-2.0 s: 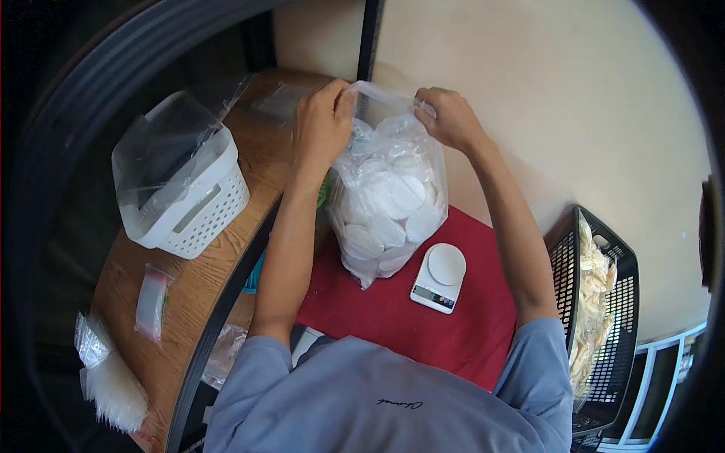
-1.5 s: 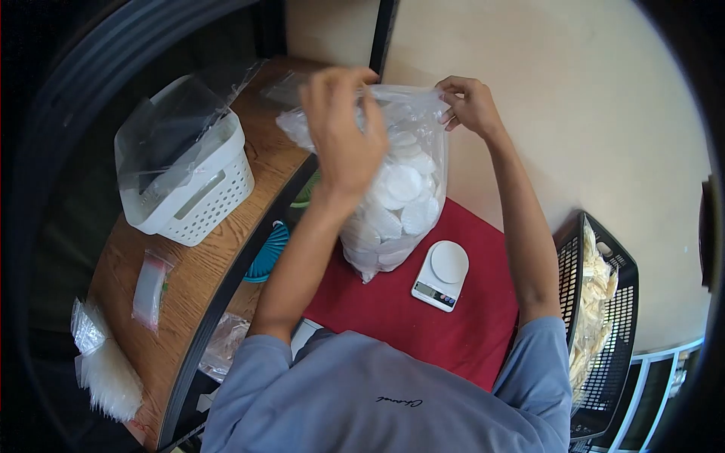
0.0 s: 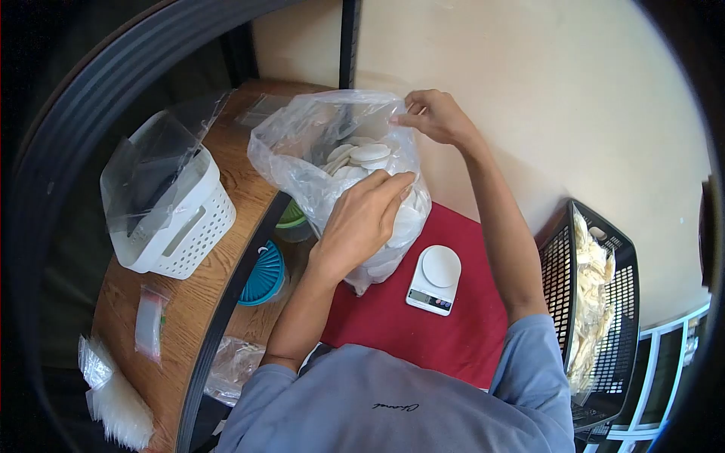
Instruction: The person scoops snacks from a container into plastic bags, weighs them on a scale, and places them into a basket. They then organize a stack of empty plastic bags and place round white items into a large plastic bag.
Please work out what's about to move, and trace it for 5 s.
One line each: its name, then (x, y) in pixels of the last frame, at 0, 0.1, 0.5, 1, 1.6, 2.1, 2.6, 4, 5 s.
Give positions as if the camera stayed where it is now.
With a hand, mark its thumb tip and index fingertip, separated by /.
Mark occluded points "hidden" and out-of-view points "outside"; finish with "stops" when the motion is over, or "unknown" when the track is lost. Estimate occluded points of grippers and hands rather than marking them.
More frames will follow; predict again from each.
large clear plastic bag of round white pads: (346, 170) (353, 168) (359, 171) (367, 174) (378, 203) (364, 214) (374, 212) (378, 200) (382, 191)
left hand: (400, 195)/(407, 177) (403, 200)/(408, 184) (412, 213)/(413, 203) (365, 194)/(348, 160) (354, 202)/(323, 199) (316, 195)/(310, 189) (288, 178)/(309, 170) (361, 109)/(360, 111) (401, 193)/(403, 158)
right hand: (399, 111)/(405, 103) (403, 106)/(407, 105) (411, 71)/(413, 78) (415, 148)/(445, 130) (448, 190)/(431, 187) (422, 236)/(422, 225) (476, 174)/(461, 169) (446, 160)/(451, 158) (383, 103)/(386, 96)

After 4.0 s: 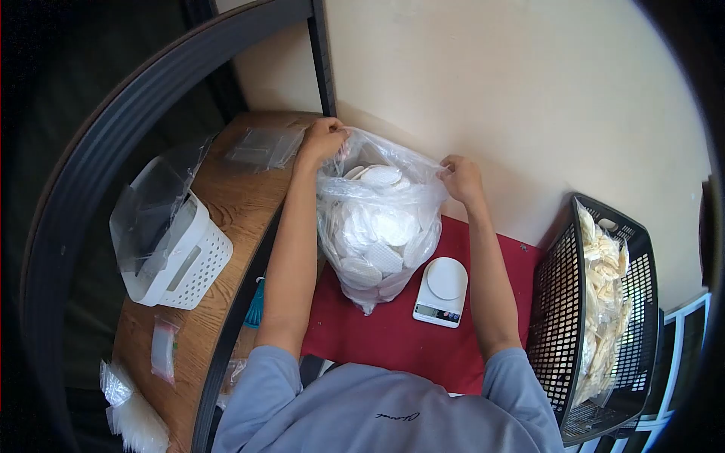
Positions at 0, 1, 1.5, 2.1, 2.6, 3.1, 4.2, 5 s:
large clear plastic bag of round white pads: (379, 217) (378, 210) (369, 205) (368, 220) stops
stack of small clear plastic bags: (131, 410) (131, 410) (131, 410) (131, 410) (131, 410) (131, 410) (128, 426) (416, 366)
red rubber band: hidden hidden hidden hidden hidden hidden (120, 412) (412, 360)
left hand: (345, 132)/(345, 134) (382, 215)/(380, 180) (375, 270)/(383, 247) (353, 298)/(353, 279) (324, 392)/(331, 402) (314, 452)/(315, 445) outside (370, 368)/(397, 336)
right hand: (436, 172)/(442, 168) (363, 124)/(368, 116) (422, 133)/(423, 125) (449, 180)/(465, 148) (418, 294)/(411, 302) (249, 435)/(252, 427) (117, 401)/(105, 368) (446, 360)/(468, 360)

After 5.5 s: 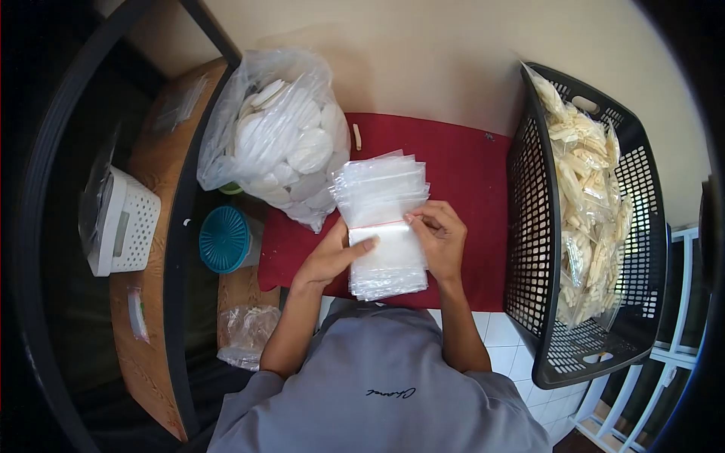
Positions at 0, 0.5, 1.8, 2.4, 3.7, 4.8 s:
stack of small clear plastic bags: (383, 226) (380, 213) (412, 143) (457, 151) (447, 158) (447, 158)
small clear zip bag: hidden hidden hidden hidden (419, 110) (369, 208)
red rubber band: (379, 224) (388, 211) hidden hidden hidden hidden
left hand: (380, 247)/(372, 208) (378, 214)/(374, 200) (412, 144)/(408, 136) (458, 144)/(451, 134) (401, 112)/(402, 107) (355, 223)/(350, 233)
right hand: (409, 218)/(413, 212) (409, 212)/(407, 209) (483, 161)/(487, 167) (474, 150)/(479, 149) (468, 142)/(474, 139) (381, 217)/(388, 212)

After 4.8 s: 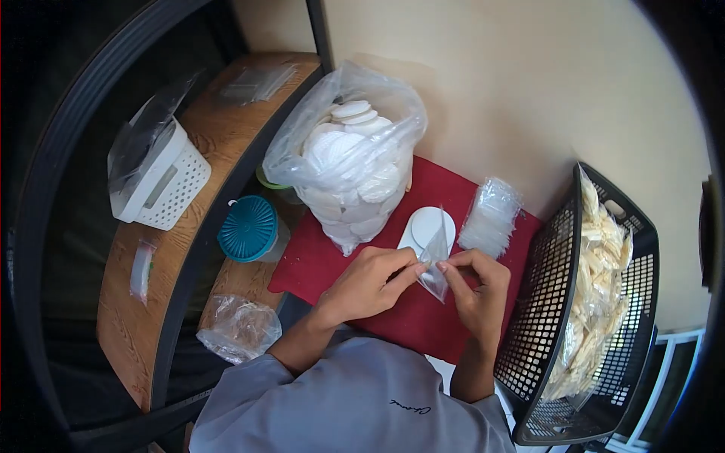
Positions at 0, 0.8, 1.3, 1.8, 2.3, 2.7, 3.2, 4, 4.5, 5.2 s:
small clear zip bag: (434, 258) (290, 86) (292, 89) (285, 77) (286, 97) (301, 116) (323, 116) (330, 124) (329, 126) (316, 134)
round white textured pad: hidden hidden hidden hidden hidden (346, 104) (348, 103) (340, 111) (337, 115) (319, 130)
left hand: (418, 268)/(408, 275) (328, 146)/(241, 41) (325, 101)/(283, 45) (314, 81)/(289, 49) (306, 105)/(288, 65) (321, 133)/(298, 80) (344, 139)/(323, 77) (349, 142)/(327, 81) (348, 141)/(327, 82) (322, 90)/(321, 101)
right hand: (441, 269)/(448, 266) (323, 88)/(301, 82) (293, 91)/(307, 84) (294, 61)/(303, 69) (357, 146)/(364, 133) (360, 100)/(372, 97) (363, 84)/(370, 85) (350, 92)/(355, 95) (346, 96)/(351, 98) (327, 108)/(335, 111)

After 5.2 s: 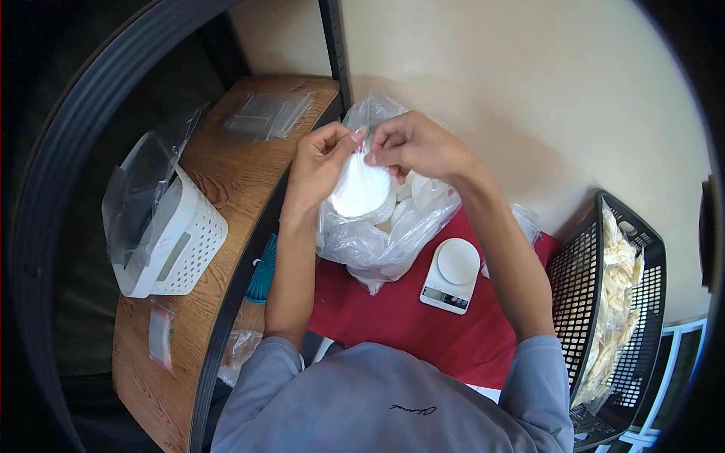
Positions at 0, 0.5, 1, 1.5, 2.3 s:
small clear zip bag: (353, 187) (358, 189) (339, 165) (347, 169) (329, 142)
round white textured pad: (360, 186) (370, 164) (350, 123) (354, 130) hidden
left hand: (358, 134)/(357, 148) (346, 133)/(348, 139) (313, 93)/(323, 98) (318, 100)/(327, 110) (369, 159)/(288, 85)
right hand: (368, 159)/(377, 162) (382, 138)/(385, 133) (372, 124)/(373, 95) (394, 135)/(387, 117) (358, 123)/(354, 122)

